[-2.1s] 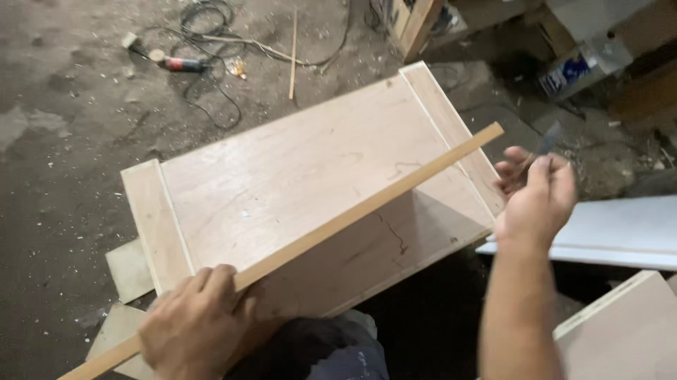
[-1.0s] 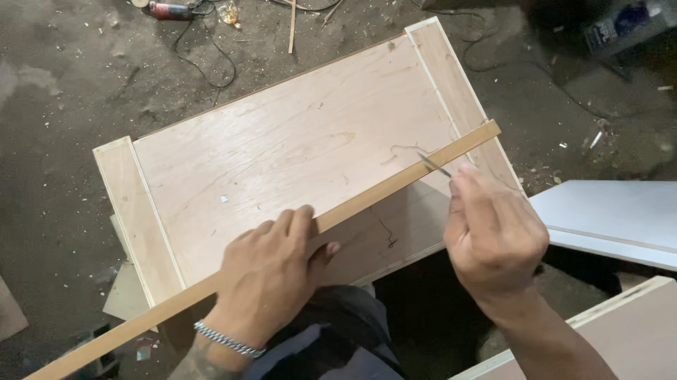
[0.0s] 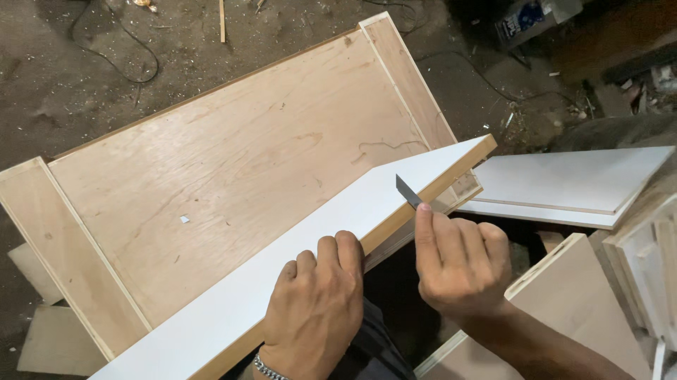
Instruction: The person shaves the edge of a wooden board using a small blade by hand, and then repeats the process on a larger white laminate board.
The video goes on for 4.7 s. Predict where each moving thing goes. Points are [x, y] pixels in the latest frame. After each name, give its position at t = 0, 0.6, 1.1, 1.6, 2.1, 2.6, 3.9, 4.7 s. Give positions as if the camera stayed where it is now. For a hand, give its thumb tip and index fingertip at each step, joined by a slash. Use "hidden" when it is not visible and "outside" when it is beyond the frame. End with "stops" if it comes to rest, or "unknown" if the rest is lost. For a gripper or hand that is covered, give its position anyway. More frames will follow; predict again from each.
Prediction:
white laminate board with wooden edge: [270, 269] [261, 270] [264, 267] [269, 264] [268, 265] [265, 264] [280, 246] [272, 252]
small metal blade: [408, 192] [423, 175] [452, 154] [477, 135] [475, 133] [522, 110] [491, 144] [489, 149]
left hand: [337, 258]/[337, 262] [339, 257]/[334, 249] [341, 253]/[335, 251] [340, 251]/[336, 254] [336, 252]/[334, 250] [332, 249]/[335, 255] [339, 241]/[332, 255] [332, 247]/[336, 260]
right hand: [429, 215]/[425, 211] [438, 194]/[439, 198] [467, 171]/[467, 174] [488, 149]/[494, 157] [487, 142]/[492, 151] [535, 124]/[537, 120] [495, 142]/[494, 159] [496, 143]/[495, 161]

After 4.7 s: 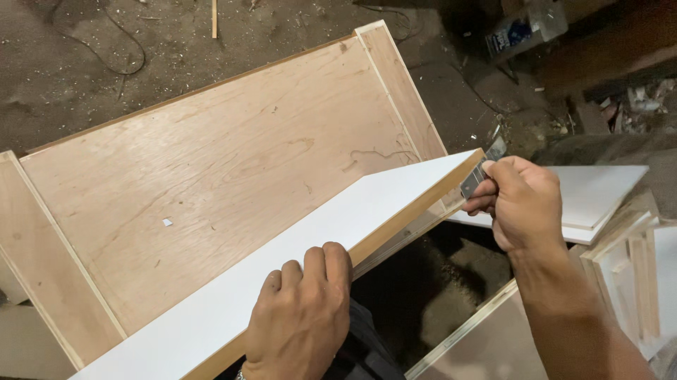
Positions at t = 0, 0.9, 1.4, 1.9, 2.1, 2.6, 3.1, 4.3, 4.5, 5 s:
white laminate board with wooden edge: [259, 269] [249, 277] [230, 310] [167, 340] [132, 371] [213, 280] outside outside outside outside
small metal blade: [480, 171] [477, 141] [456, 146] [433, 148] [388, 179] [313, 245] [132, 356] outside outside outside
left hand: [321, 266]/[324, 278] [312, 266]/[317, 276] [332, 256]/[321, 274] [331, 243]/[315, 241] [278, 275]/[266, 275] outside outside outside outside outside
right hand: [488, 166]/[486, 184] [491, 156]/[486, 144] [466, 163]/[466, 150] [446, 162]/[443, 147] [403, 191]/[399, 178] [327, 255]/[323, 240] [148, 374]/[148, 350] outside outside outside

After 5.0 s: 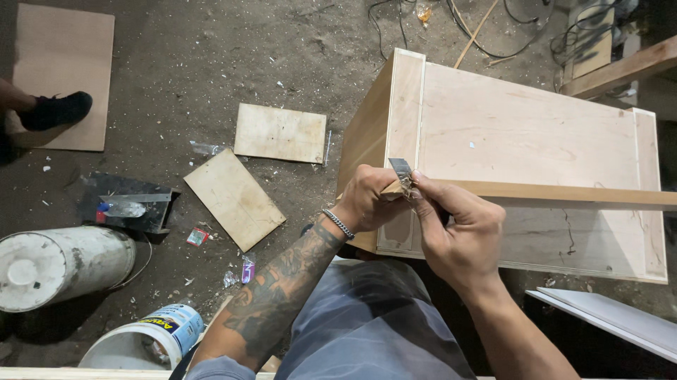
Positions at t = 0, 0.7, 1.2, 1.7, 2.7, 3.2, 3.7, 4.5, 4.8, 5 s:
white laminate board with wooden edge: [540, 207] [542, 205] [536, 205] [536, 205] [552, 197] [540, 208] [538, 207] [532, 200] [528, 194] [537, 192]
small metal blade: [402, 172] [447, 178] [411, 170] [407, 164] [487, 181] [424, 171] [428, 167] [338, 191] [593, 128] [581, 103]
left hand: [423, 195]/[393, 198] [425, 194]/[425, 181] [421, 197]/[396, 198] [423, 195]/[396, 195] [420, 197]/[418, 176] [420, 199]/[420, 187] [425, 201]/[428, 184] [414, 198]/[423, 184] [425, 198]/[420, 172] [416, 179]/[419, 164]
right hand: [413, 188]/[409, 175] [450, 198]/[454, 180] [419, 187]/[420, 171] [419, 178]/[417, 163] [497, 195]/[503, 177] [426, 195]/[437, 177] [429, 190]/[441, 170] [360, 220]/[361, 199] [594, 153]/[596, 133] [594, 125]/[589, 109]

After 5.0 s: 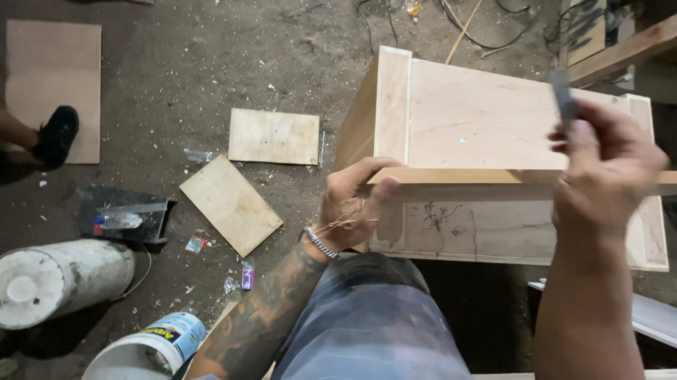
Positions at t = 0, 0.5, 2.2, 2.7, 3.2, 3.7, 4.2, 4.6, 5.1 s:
white laminate board with wooden edge: [524, 191] [606, 199] [660, 229] outside [669, 199] [597, 190] [600, 183] [636, 181] [635, 179]
small metal blade: [563, 99] [516, 122] outside outside outside outside outside outside [672, 267]
left hand: [395, 184]/[400, 168] [191, 263]/[201, 246] unknown
right hand: [577, 122]/[571, 105] [541, 136]/[535, 118] outside outside outside outside outside outside outside

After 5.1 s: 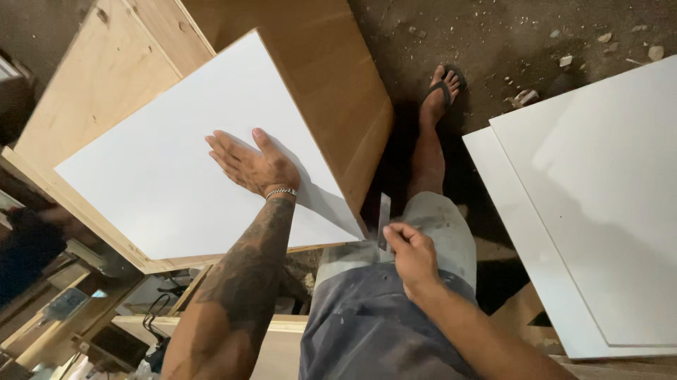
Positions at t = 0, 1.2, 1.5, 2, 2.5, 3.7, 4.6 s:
white laminate board with wooden edge: [201, 169] [201, 168] [205, 167] [217, 173] [224, 178] [221, 188] [213, 180]
small metal blade: [384, 218] [364, 181] [341, 186] [339, 193] [347, 209] [357, 233] [366, 240]
left hand: [260, 131]/[216, 133] [257, 125]/[213, 127] [252, 126]/[210, 128] [316, 219]/[265, 194] [314, 217]/[264, 192] [316, 217]/[267, 194] [263, 137]/[229, 139]
right hand: [384, 231]/[380, 235] [369, 184]/[362, 179] [351, 189]/[341, 181] [349, 194]/[341, 188] [358, 207]/[351, 205] [367, 238]/[364, 229] [370, 238]/[369, 242]

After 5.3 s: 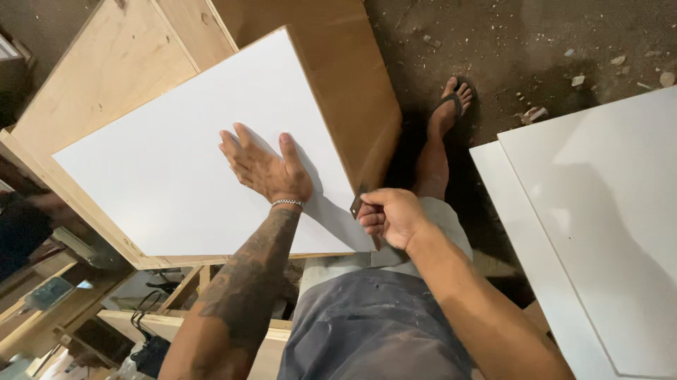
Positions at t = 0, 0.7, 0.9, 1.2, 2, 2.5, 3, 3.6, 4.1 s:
white laminate board with wooden edge: [212, 164] [201, 161] [196, 160] [192, 159] [185, 185] [198, 196] [204, 198] [213, 204] [218, 216]
small metal blade: [358, 204] [317, 69] [309, 45] [303, 31] [287, 46] [295, 37] [300, 42] [342, 164] [368, 227]
left hand: [286, 136]/[237, 124] [297, 140]/[242, 123] [298, 140]/[243, 123] [294, 138]/[241, 123] [304, 136]/[249, 124] [310, 130]/[252, 121] [302, 132]/[253, 120] [293, 133]/[254, 119] [286, 138]/[262, 124]
right hand: [362, 197]/[362, 205] [321, 65]/[324, 74] [314, 42]/[317, 52] [312, 33]/[309, 39] [305, 35]/[291, 36] [314, 11]/[292, 25] [318, 28]/[304, 32] [361, 156]/[345, 161] [392, 221]/[369, 227]

